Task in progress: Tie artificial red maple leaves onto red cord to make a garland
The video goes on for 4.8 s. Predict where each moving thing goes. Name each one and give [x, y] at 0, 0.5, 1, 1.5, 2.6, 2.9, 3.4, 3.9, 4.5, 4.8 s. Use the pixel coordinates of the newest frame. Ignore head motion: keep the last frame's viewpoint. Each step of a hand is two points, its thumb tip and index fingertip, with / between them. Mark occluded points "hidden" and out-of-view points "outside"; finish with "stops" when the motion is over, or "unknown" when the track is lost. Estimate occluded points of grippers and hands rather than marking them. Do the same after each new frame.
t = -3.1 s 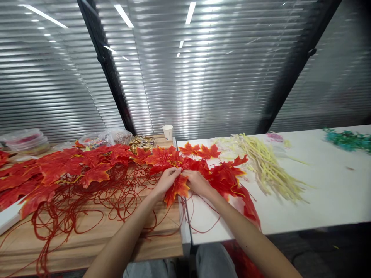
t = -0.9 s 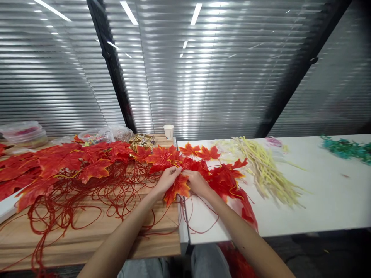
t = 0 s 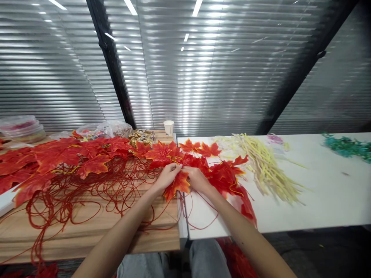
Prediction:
left hand: [183, 164]/[180, 173] [179, 160]/[180, 169] [180, 162]/[181, 168] [180, 163]/[182, 168] [182, 164]/[183, 170] [184, 166]/[184, 171] [186, 166]/[185, 172] [184, 168]/[186, 176] stops
right hand: [187, 177]/[183, 181] [188, 173]/[179, 173] [184, 167]/[179, 167] stops

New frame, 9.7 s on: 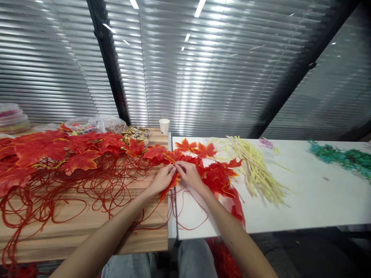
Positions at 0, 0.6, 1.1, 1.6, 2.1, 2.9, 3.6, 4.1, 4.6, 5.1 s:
left hand: [176, 168]/[179, 171] [177, 169]/[179, 172] [178, 170]/[182, 172] [178, 171]/[181, 174] [180, 173]/[181, 175] [179, 173]/[181, 175] [180, 176]/[182, 175] stops

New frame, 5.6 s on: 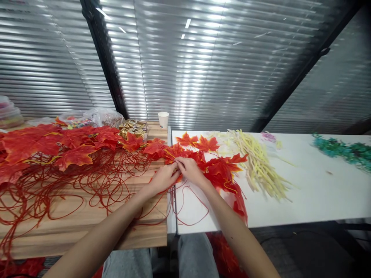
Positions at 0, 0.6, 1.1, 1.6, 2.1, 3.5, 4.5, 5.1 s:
red-orange artificial maple leaf sprig: [174, 179] [173, 181] [170, 176] [170, 172] [171, 175] [168, 167] [172, 176] [172, 177]
left hand: [179, 171]/[180, 171] [177, 163]/[177, 169] [174, 158]/[174, 167] [173, 158]/[176, 164] [176, 160]/[177, 165] unknown

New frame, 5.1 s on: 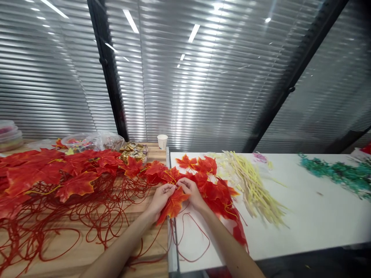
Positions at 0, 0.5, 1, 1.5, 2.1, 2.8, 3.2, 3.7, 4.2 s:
thin red cord: [194, 261] [201, 231] [203, 235] [194, 259] stops

